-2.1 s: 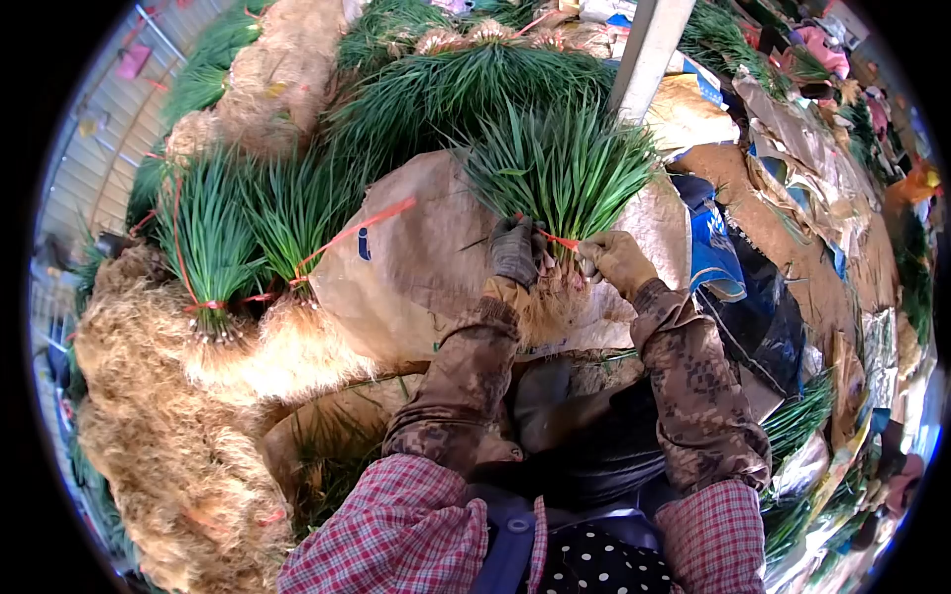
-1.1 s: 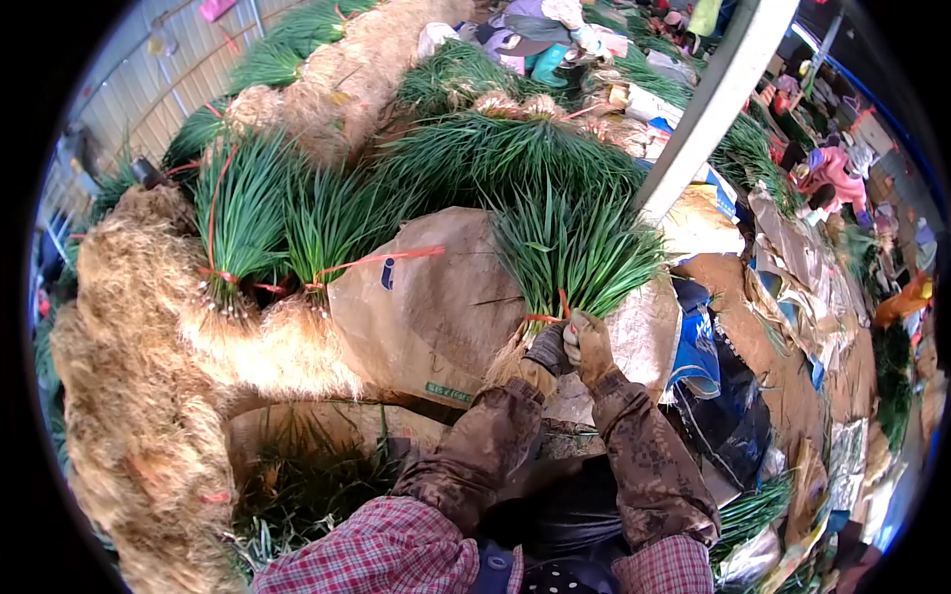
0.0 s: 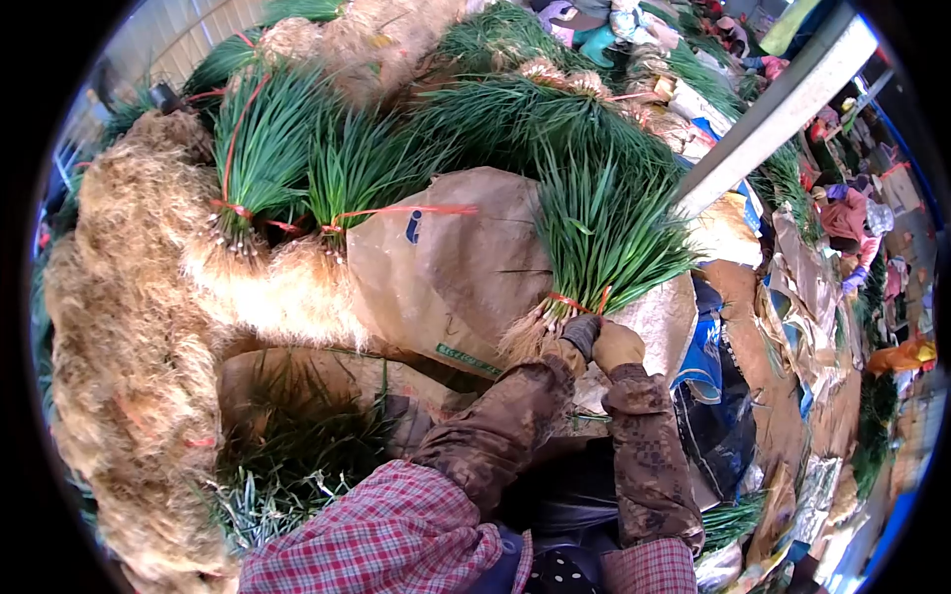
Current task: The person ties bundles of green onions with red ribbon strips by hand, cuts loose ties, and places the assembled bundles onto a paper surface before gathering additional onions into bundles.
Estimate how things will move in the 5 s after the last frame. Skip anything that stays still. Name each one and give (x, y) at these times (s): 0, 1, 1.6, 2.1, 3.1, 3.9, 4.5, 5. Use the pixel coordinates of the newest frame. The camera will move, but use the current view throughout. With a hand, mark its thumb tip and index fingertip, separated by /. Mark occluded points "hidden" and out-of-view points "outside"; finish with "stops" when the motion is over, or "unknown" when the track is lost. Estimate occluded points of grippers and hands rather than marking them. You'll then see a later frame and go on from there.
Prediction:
tied bundle of green onions: (591, 260) (595, 260) (598, 260) (601, 263) (616, 273) (618, 269) (623, 248) (584, 251)
red ribbon strip: (580, 306) (589, 314) (588, 313) (590, 314) (589, 317) (614, 319) (576, 267) (540, 278)
left hand: (602, 315)/(611, 320) (554, 217)/(545, 224) (557, 196)/(559, 200) (547, 192)/(546, 193) (606, 357)/(612, 340) (598, 338)/(594, 299) (550, 275)/(558, 260) (520, 295)/(519, 267)
right hand: (600, 335)/(603, 336) (591, 351)/(594, 337) (591, 353)/(594, 340) (589, 350)/(594, 340) (594, 344)/(593, 354) (615, 344)/(608, 342) (573, 281)/(562, 283) (539, 278)/(535, 286)

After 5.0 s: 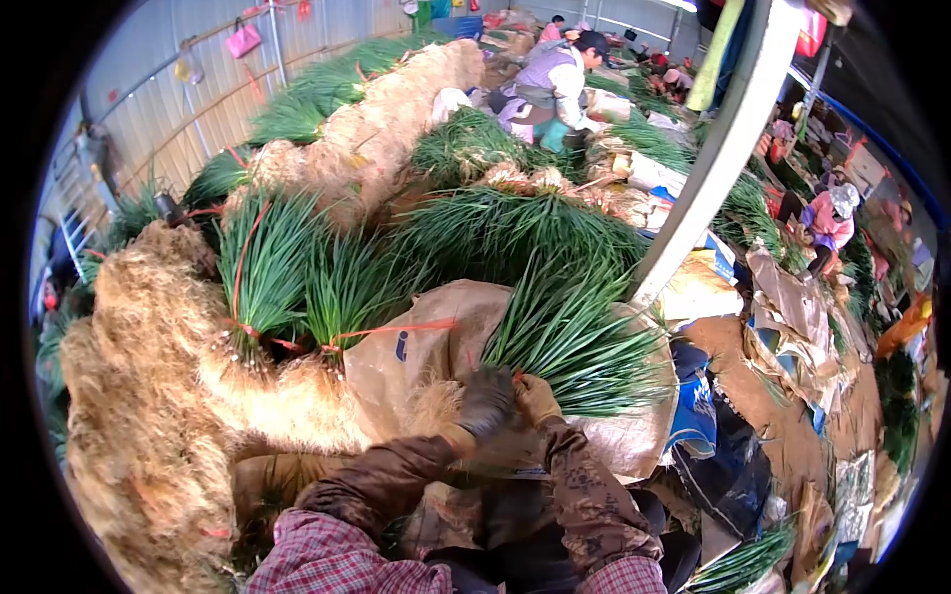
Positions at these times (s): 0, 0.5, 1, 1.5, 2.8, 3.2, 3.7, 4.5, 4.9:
tied bundle of green onions: (553, 349) (537, 364) (538, 363) (534, 363) (531, 369) (537, 369) (526, 361) (524, 364) (535, 355)
red ribbon strip: (517, 379) (492, 400) (487, 421) (486, 434) (522, 393) (523, 382) (543, 411) (502, 392) (483, 404)
left hand: (500, 397)/(497, 372) (482, 399)/(475, 371) (482, 393)/(477, 376) (476, 383)/(479, 376) (494, 414)/(476, 382) (496, 414)/(476, 385) (478, 409)/(472, 379) (458, 384)/(449, 351) (485, 385)/(477, 363)
right hand: (516, 379)/(515, 387) (494, 407)/(495, 417) (491, 442)/(482, 446) (491, 457)/(485, 463) (543, 341)/(555, 320) (559, 324)/(553, 337) (616, 435)/(618, 440) (524, 416)/(526, 406) (489, 419)/(492, 411)

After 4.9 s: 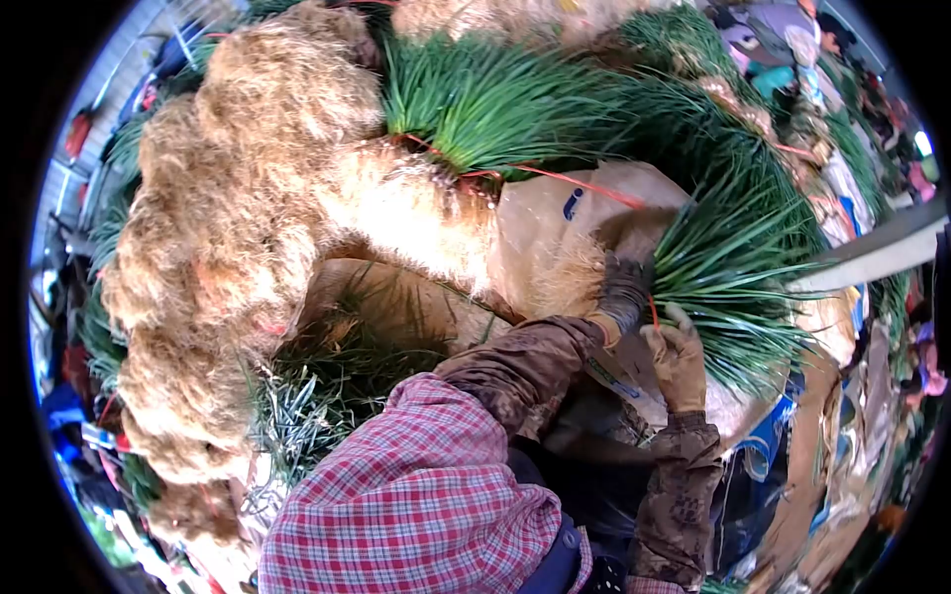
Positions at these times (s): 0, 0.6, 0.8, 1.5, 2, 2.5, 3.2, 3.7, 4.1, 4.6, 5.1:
tied bundle of green onions: (701, 285) (698, 280) (694, 282) (685, 315) (571, 64) (451, 97) hidden hidden hidden hidden hidden
red ribbon strip: (654, 312) (666, 321) (670, 323) (683, 333) (422, 57) (453, 81) hidden hidden hidden hidden hidden
left hand: (640, 285)/(642, 259) (633, 298)/(633, 263) (629, 293)/(633, 273) (633, 347)/(637, 340) (506, 161)/(517, 178) (431, 136)/(410, 104) (708, 451)/(734, 443) (724, 505)/(745, 504) (713, 566)/(733, 560) (711, 566)/(735, 557) outside
right hand: (652, 331)/(657, 324) (648, 292)/(628, 306) (642, 309)/(623, 323) (709, 430)/(715, 406) (715, 458)/(714, 434) (707, 469)/(710, 452) outside outside outside outside outside

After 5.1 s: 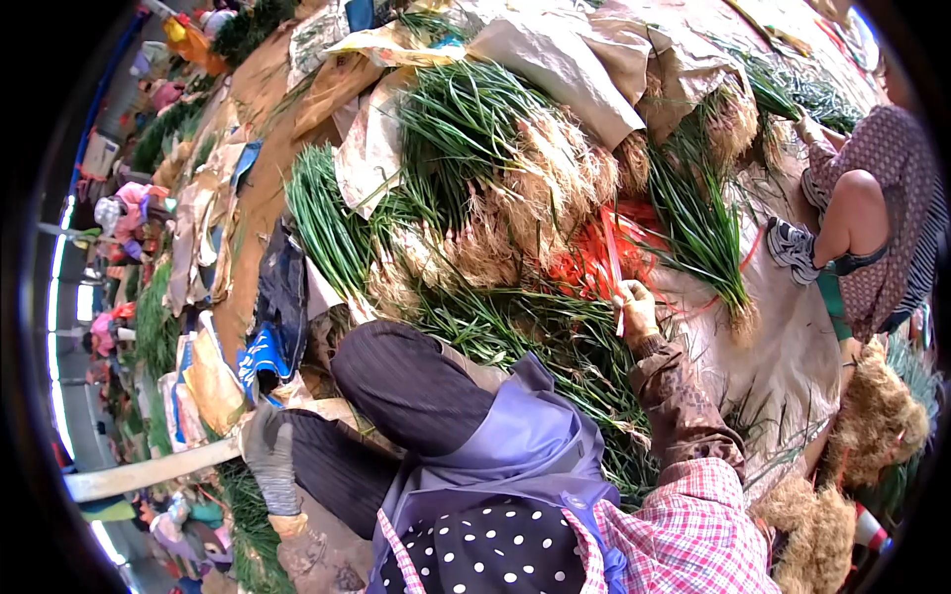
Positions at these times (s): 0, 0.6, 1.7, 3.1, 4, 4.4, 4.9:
red ribbon strip: (612, 260) (545, 372) (269, 513) (288, 515) stops
handful of loose green onions: (327, 230) (327, 230) (327, 230) (327, 230) (346, 236) (330, 198) (362, 192)
left hand: (283, 428)/(266, 407) (516, 470)/(530, 441) (305, 557)/(306, 552) (263, 349)/(282, 338) (308, 329)/(315, 321) (308, 324)/(314, 316) (319, 321)/(325, 315)
right hand: (619, 284)/(618, 286) (536, 445)/(530, 441) (223, 440)/(215, 437) (555, 406)/(561, 402) (384, 314)/(400, 298) (343, 217)/(346, 222) (559, 358)/(555, 354)

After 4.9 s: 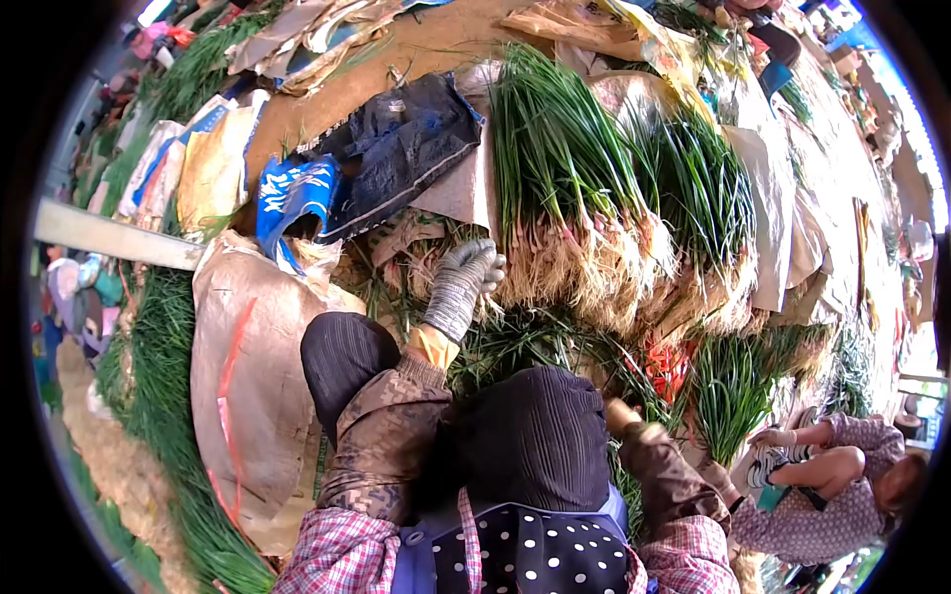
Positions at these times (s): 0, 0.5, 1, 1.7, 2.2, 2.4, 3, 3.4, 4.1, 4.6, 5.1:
small bunch of green onion stalks: hidden hidden (529, 226) (493, 225) (496, 234) (500, 236) (532, 248) (544, 266) (418, 234) (458, 241) (461, 249)
left hand: (490, 249)/(494, 245) (533, 271)/(535, 260) (533, 294)/(536, 291) (490, 283)/(494, 288) (496, 289)/(502, 289) (505, 300)/(507, 300) (526, 334)/(528, 329) (518, 338)/(522, 340) (464, 304)/(469, 302) (486, 302)/(485, 295) (484, 308)/(483, 309)
right hand: (598, 417)/(594, 410) (578, 235)/(579, 240) (528, 270)/(523, 274) (533, 318)/(554, 315) (498, 332)/(501, 332) (502, 283)/(506, 293) (537, 286)/(522, 293) (537, 295)/(541, 302) (522, 305)/(526, 296) (482, 323)/(488, 318) (489, 289)/(490, 283)

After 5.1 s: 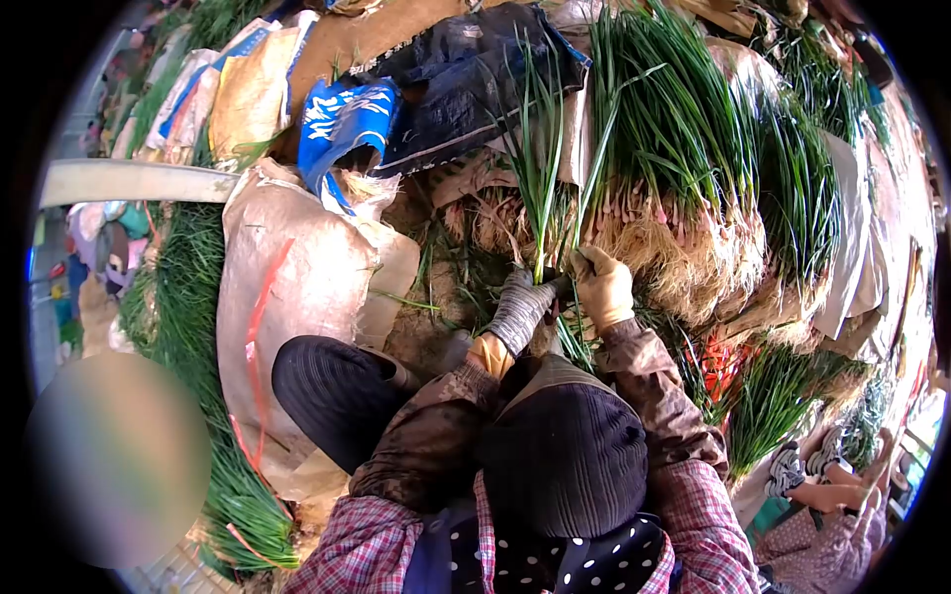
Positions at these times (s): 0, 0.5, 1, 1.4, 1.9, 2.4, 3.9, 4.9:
small bunch of green onion stalks: (547, 208) (546, 215) (532, 210) (531, 215) (545, 228) (534, 222) (541, 225) (567, 226)
left hand: (565, 279)/(562, 280) (572, 289)/(573, 291) (556, 277)/(566, 269) (559, 277)/(559, 279) (558, 296)/(545, 305) (559, 296)/(555, 299) (559, 295)/(552, 293) (579, 302)/(578, 302)
right hand: (574, 259)/(575, 253) (567, 253)/(551, 245) (584, 292)/(593, 289) (599, 184)/(604, 191) (569, 280)/(566, 283) (603, 209)/(612, 207) (596, 267)/(606, 266) (590, 270)/(582, 280)

